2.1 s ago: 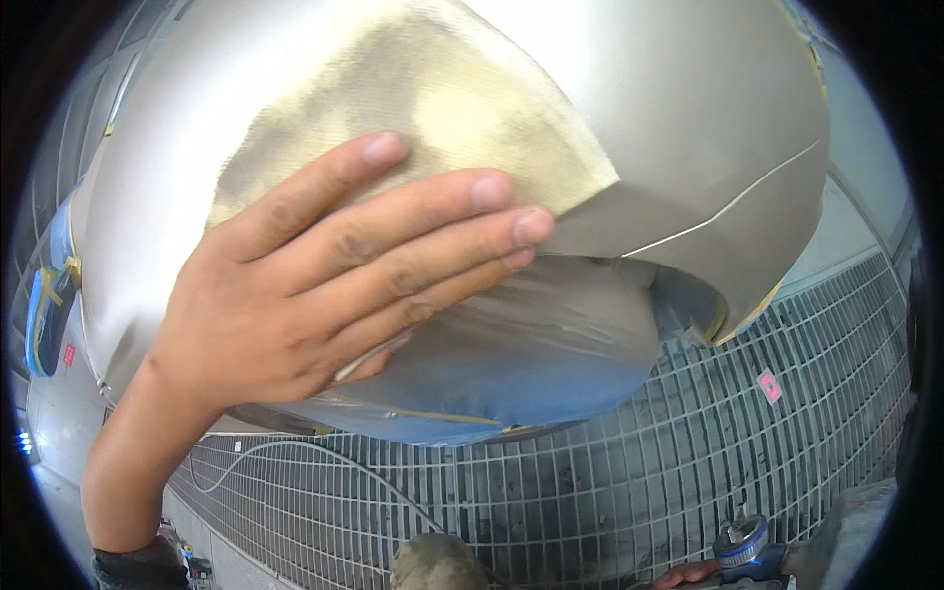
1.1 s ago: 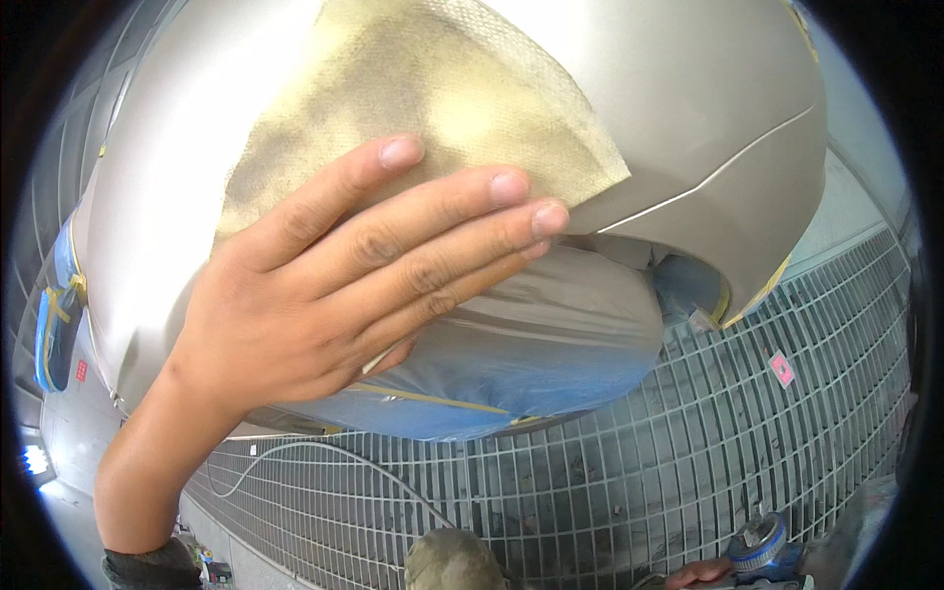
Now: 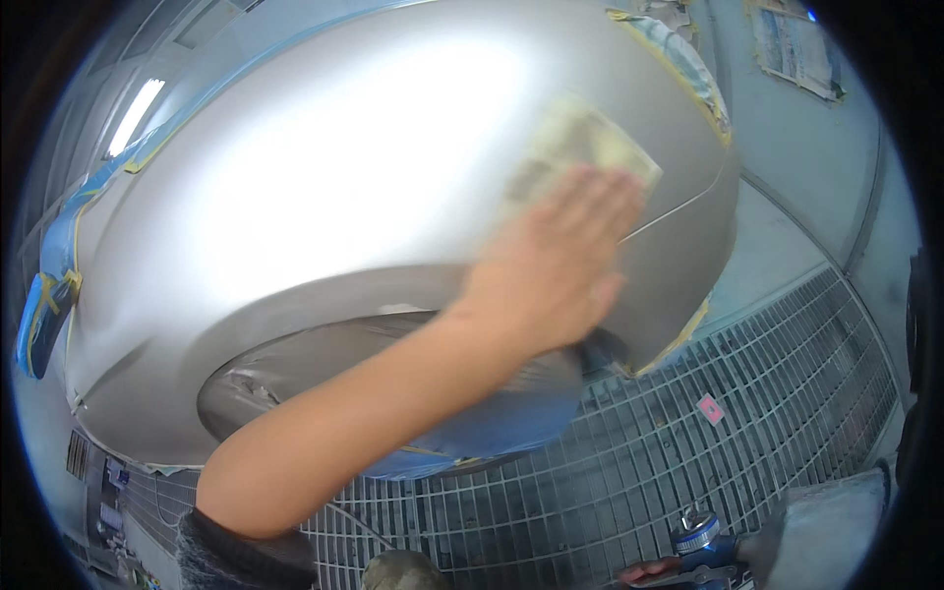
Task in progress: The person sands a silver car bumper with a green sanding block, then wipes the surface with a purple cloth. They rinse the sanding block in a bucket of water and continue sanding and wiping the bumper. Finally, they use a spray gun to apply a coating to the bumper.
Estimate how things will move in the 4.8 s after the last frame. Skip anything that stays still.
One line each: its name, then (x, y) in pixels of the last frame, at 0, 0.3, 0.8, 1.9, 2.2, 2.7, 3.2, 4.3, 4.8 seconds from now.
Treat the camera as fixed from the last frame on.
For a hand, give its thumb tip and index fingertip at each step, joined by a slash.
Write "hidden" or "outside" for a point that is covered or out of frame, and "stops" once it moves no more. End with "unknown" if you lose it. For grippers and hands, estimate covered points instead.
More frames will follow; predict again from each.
yellow tack cloth: (578, 170) (185, 243) (505, 562) hidden hidden hidden (285, 443) (279, 437) (288, 435)
blue spray gun with paint cup: (712, 552) (707, 559) (700, 545) outside outside outside (610, 573) (609, 580) (613, 580)
left hand: (613, 270)/(632, 189) (234, 276)/(214, 206) outside outside outside outside (244, 366)/(268, 358) (243, 361)/(259, 357) (242, 360)/(255, 351)
right hand: outside/(636, 543) outside/(631, 543) outside/(606, 551) outside outside outside/(549, 588) outside/(562, 564) outside/(552, 574) outside/(557, 573)

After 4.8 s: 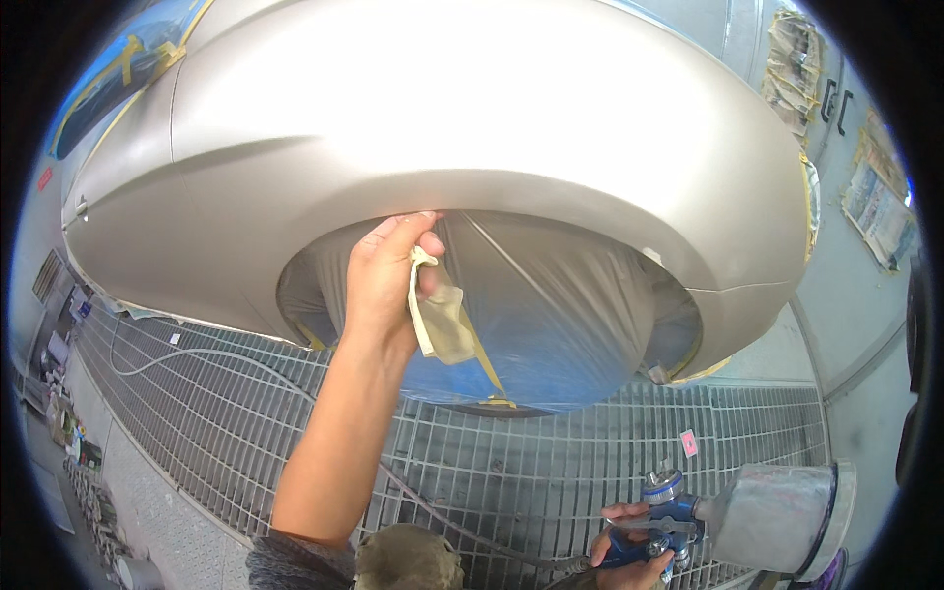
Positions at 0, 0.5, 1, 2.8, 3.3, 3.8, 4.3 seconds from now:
yellow tack cloth: (441, 313) (409, 324) (396, 325) outside outside stops
blue spray gun with paint cup: (677, 515) (684, 516) (700, 519) (713, 547) (752, 572) (757, 558) (770, 531)
left hand: (430, 212)/(443, 212) (406, 219)/(434, 214) (377, 220)/(404, 208) outside outside outside outside
right hand: (673, 559)/(614, 513) (679, 559)/(624, 515) (694, 556)/(647, 514) outside/(642, 532) outside/(677, 563) outside/(688, 549) (748, 588)/(708, 529)

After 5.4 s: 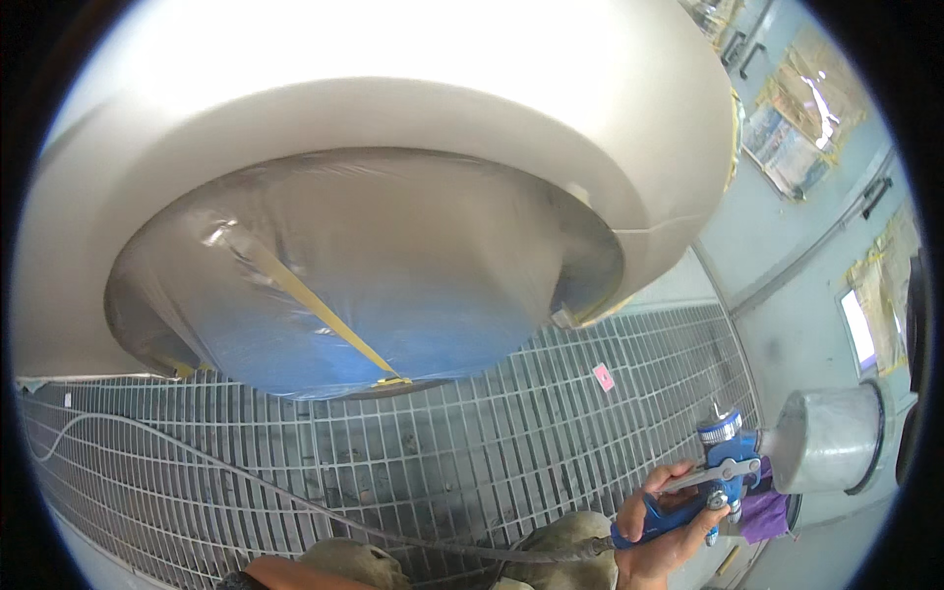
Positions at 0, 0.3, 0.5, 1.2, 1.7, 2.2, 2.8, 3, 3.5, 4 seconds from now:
yellow tack cloth: (510, 584) (513, 589) (510, 589) (511, 585) (515, 582) (526, 565) hidden hidden hidden hidden
blue spray gun with paint cup: (733, 462) (732, 459) (722, 462) (740, 464) (747, 461) (785, 400) (820, 353) (821, 358) (815, 368) (804, 373)
right hand: (734, 504)/(676, 469) (731, 513)/(661, 476) (722, 510)/(659, 476) (743, 518)/(673, 484) (754, 510)/(677, 482) (793, 439)/(740, 435) (831, 391)/(786, 388) (835, 396)/(785, 397) (827, 405)/(775, 410) (817, 410)/(769, 404)

